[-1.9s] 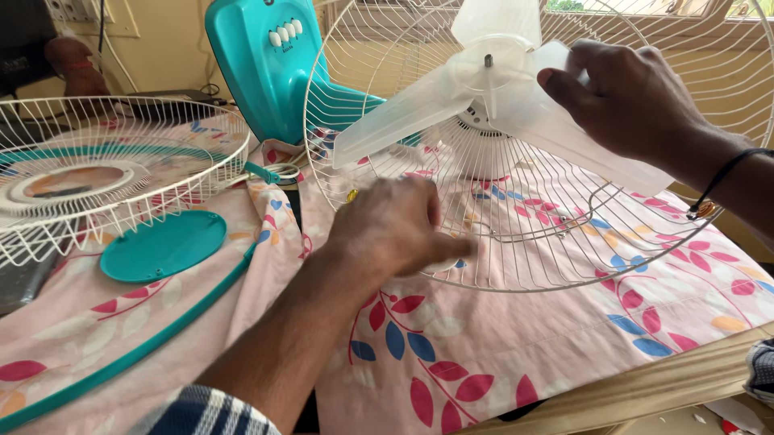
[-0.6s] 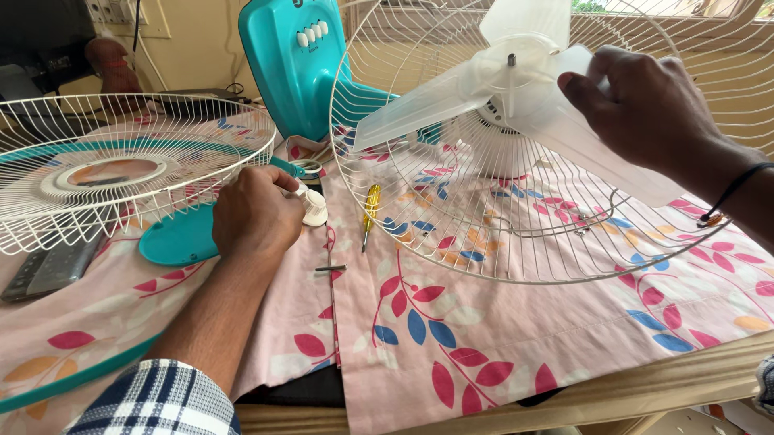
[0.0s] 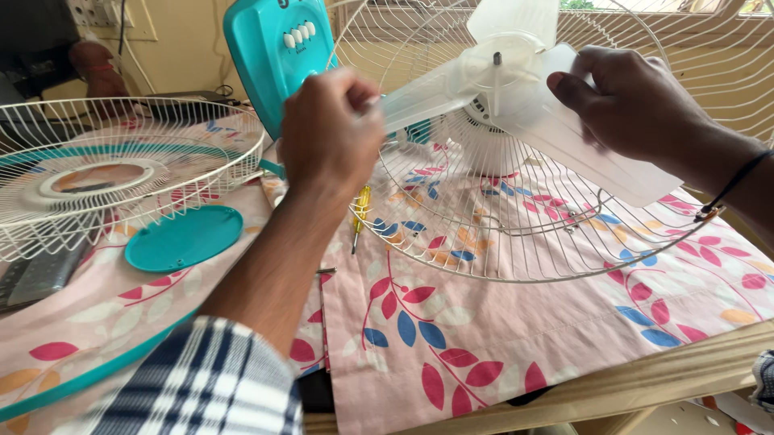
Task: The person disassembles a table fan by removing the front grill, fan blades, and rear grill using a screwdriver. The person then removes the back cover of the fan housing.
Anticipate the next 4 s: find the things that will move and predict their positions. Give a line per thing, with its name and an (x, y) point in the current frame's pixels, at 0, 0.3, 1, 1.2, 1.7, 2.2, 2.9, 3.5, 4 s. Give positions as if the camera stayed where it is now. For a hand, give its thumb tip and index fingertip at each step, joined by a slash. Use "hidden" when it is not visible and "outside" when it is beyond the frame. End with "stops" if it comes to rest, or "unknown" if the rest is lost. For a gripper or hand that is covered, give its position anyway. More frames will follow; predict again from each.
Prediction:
translucent three-blade fan rotor: (501, 80) (507, 76) (504, 74) (503, 72) (505, 71) (507, 70) (500, 65) (499, 63) (499, 53)
left hand: (371, 100)/(372, 100) (479, 60)/(466, 33) (477, 36)/(456, 36) (479, 30)/(466, 37) (482, 27)/(467, 36) (504, 47)/(493, 60) (497, 49)/(481, 53) (496, 43)/(468, 43) (495, 36)/(467, 32)
right hand: (554, 82)/(574, 108) (558, 91)/(571, 114) (573, 86)/(572, 123) (573, 86)/(575, 121) (581, 89)/(578, 123) (582, 95)/(578, 126) (582, 98)/(571, 117) (649, 31)/(585, 106) (656, 35)/(597, 96)

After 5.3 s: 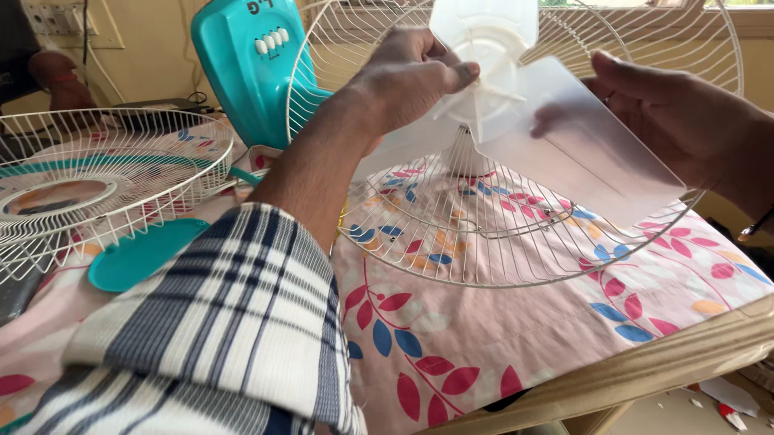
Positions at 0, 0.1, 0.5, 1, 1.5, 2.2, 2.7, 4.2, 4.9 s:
translucent three-blade fan rotor: (481, 87) (488, 79) (412, 104) (327, 161) (339, 151) (271, 203) (224, 271) (233, 243) (233, 243)
teal table fan body with rear grill: (308, 103) (308, 103) (308, 103) (308, 103) (308, 103) (308, 103) (308, 103) (308, 103) (386, 125)
left hand: (480, 69)/(458, 72) (480, 61)/(452, 62) (412, 71)/(388, 100) (339, 103)/(306, 144) (348, 73)/(314, 129) (235, 133)/(204, 143) (199, 220)/(192, 203) (370, 144)/(337, 115) (508, 90)/(460, 62)
right hand: (605, 62)/(548, 115) (602, 69)/(553, 108) (578, 97)/(544, 113) (551, 129)/(530, 124) (539, 145)/(516, 143) (508, 207)/(500, 170) (505, 210)/(500, 169) (502, 212)/(496, 170) (498, 211)/(493, 165)

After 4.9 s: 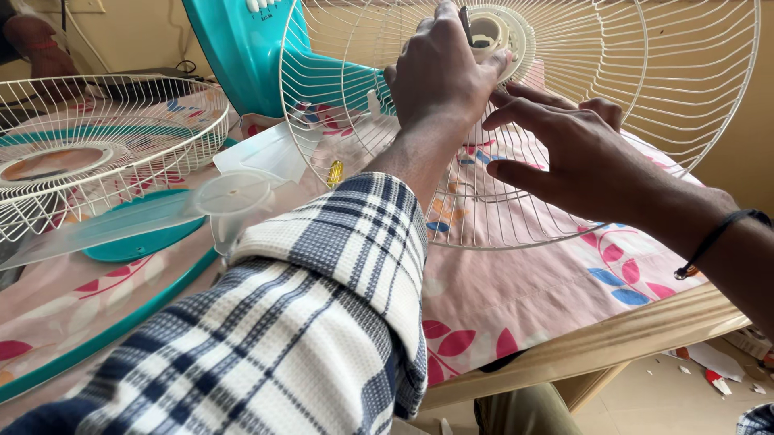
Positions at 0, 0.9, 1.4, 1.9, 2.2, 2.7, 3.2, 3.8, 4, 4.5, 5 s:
translucent three-blade fan rotor: (236, 203) (236, 203) (236, 203) (236, 203) (236, 203) (216, 208) (232, 232) (169, 228) (84, 190) outside outside
teal table fan body with rear grill: (381, 89) (369, 76) (431, 81) (407, 82) (402, 80) (398, 83) (404, 86) (405, 90) (393, 87) (370, 74) (370, 74)
left hand: (505, 52)/(457, 23) (473, 47)/(434, 5) (440, 67)/(417, 21) (315, 107)/(282, 98) (325, 134)/(287, 125) (317, 210)/(292, 177) (358, 216)/(345, 176) (318, 207)/(310, 188) (268, 169)/(258, 151) (138, 146)/(177, 111) (90, 157)/(138, 103)
right hand: (492, 174)/(488, 129) (550, 73)/(544, 66) (641, 125)/(700, 93) (651, 116)/(643, 115) (651, 113)/(646, 113) (638, 116)/(624, 120) (642, 122)/(628, 123) (605, 153)/(590, 158) (629, 136)/(634, 132) (334, 150)/(340, 112) (202, 226)/(200, 177)

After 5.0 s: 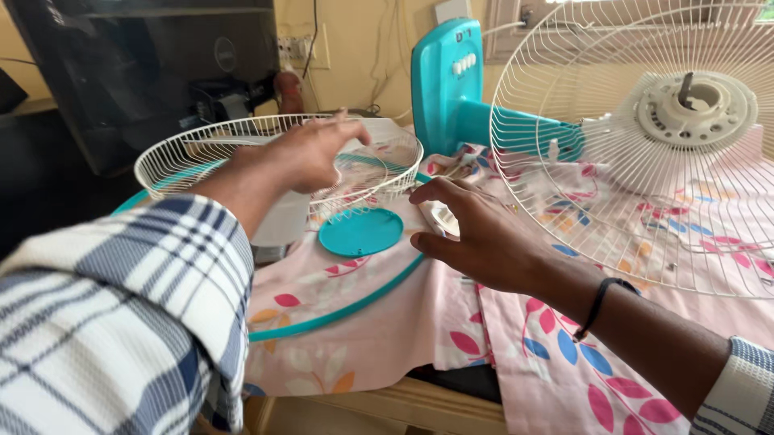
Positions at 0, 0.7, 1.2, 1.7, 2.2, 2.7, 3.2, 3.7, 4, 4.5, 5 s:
translucent three-blade fan rotor: (281, 193) (298, 172) (317, 158) stops
teal table fan body with rear grill: (583, 139) (583, 139) (583, 139) (583, 139) (606, 121) (592, 125) (588, 129) (598, 125) (602, 118) (600, 90) (598, 111)
left hand: (330, 177)/(367, 141) (358, 128)/(355, 123) (519, 167)/(513, 137) (479, 121)/(443, 120) (454, 84)/(444, 101) (440, 72)/(415, 84) (435, 86)/(407, 98) (435, 62)/(414, 71) (436, 62)/(416, 77) (445, 44)/(416, 55) (478, 40)/(439, 57)
right hand: (416, 241)/(415, 202) (497, 209)/(496, 174) (588, 216)/(595, 184) outside outside outside outside outside outside outside outside

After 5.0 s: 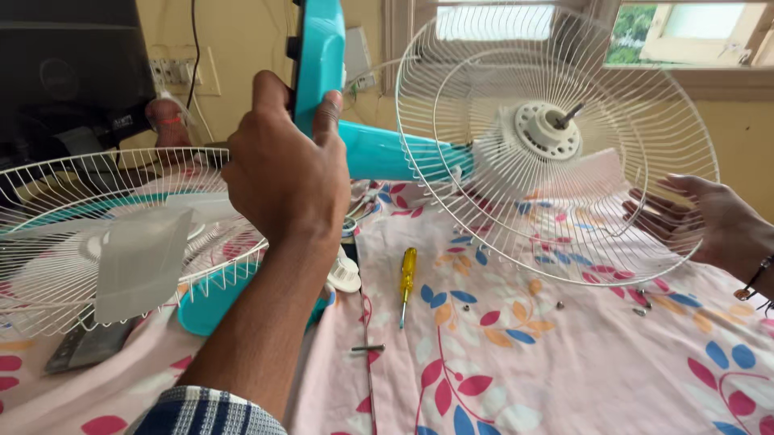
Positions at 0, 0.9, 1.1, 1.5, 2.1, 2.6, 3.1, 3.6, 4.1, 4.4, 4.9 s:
teal table fan body with rear grill: (472, 162) (469, 176) (472, 175) (481, 172) (468, 165) (479, 179) (445, 193) (448, 181) (487, 182) (513, 182) (525, 193)
left hand: (333, 96)/(291, 114) (348, 102)/(306, 114) (356, 103)/(313, 117) (399, 115)/(348, 129) (533, 237)/(497, 188) (548, 263)/(542, 214) (387, 156)/(297, 120) (392, 165)/(389, 142) (429, 154)/(405, 137) (456, 168)/(424, 157) (473, 173)/(438, 173)
right hand: (674, 176)/(648, 187) (618, 263)/(594, 283) (595, 259)/(571, 267) (626, 230)/(601, 237) (660, 218)/(637, 228) (658, 211)/(626, 213) (662, 225)/(654, 260) (624, 200)/(598, 207) (597, 120)/(560, 124) (573, 115)/(542, 129) (591, 160)/(558, 169)

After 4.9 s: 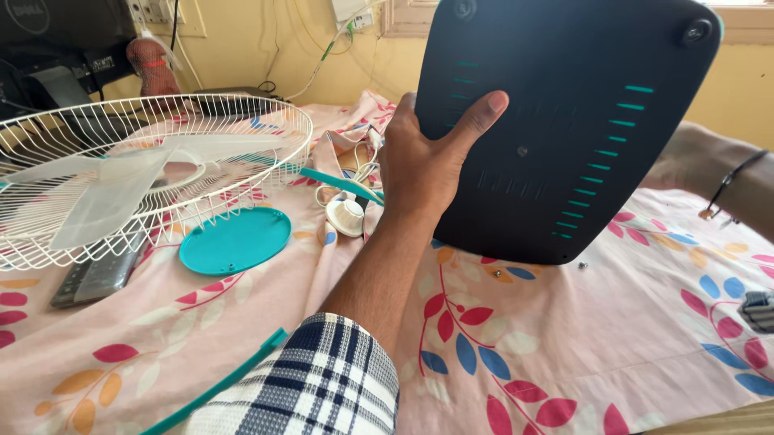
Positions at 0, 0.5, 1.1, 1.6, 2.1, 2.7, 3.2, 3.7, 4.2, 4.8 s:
yellow screwdriver: hidden hidden hidden (414, 220) (407, 222) (474, 255) (597, 194) (548, 200) (555, 199) (558, 184)
round white plastic knob: (346, 216) (346, 216) (346, 216) (346, 216) hidden hidden hidden hidden hidden (392, 220)
teal plastic rim ring: (206, 396) (206, 396) (206, 396) (206, 396) (206, 396) (206, 396) (206, 396) (382, 195) (361, 179) (385, 169)
white power cord: (357, 167) (357, 167) (357, 167) (357, 167) (357, 167) (357, 167) (357, 167) (357, 167) (399, 196) (429, 204)
left hand: (508, 98)/(462, 107) (493, 118)/(464, 116) (491, 129)/(453, 129) (401, 237)/(384, 187) (377, 228)/(368, 208) (430, 231)/(442, 228) (391, 198)/(366, 171) (367, 191)/(351, 171) (372, 188)/(360, 167) (405, 176)/(380, 129)
right hand: (612, 103)/(577, 113) (688, 132)/(648, 150) (618, 164)/(606, 112) (606, 173)/(596, 136) (598, 178)/(599, 138) (615, 213)/(607, 198) (625, 218)/(601, 222) (584, 205)/(566, 206) (587, 205)/(566, 207) (599, 196)/(570, 197)

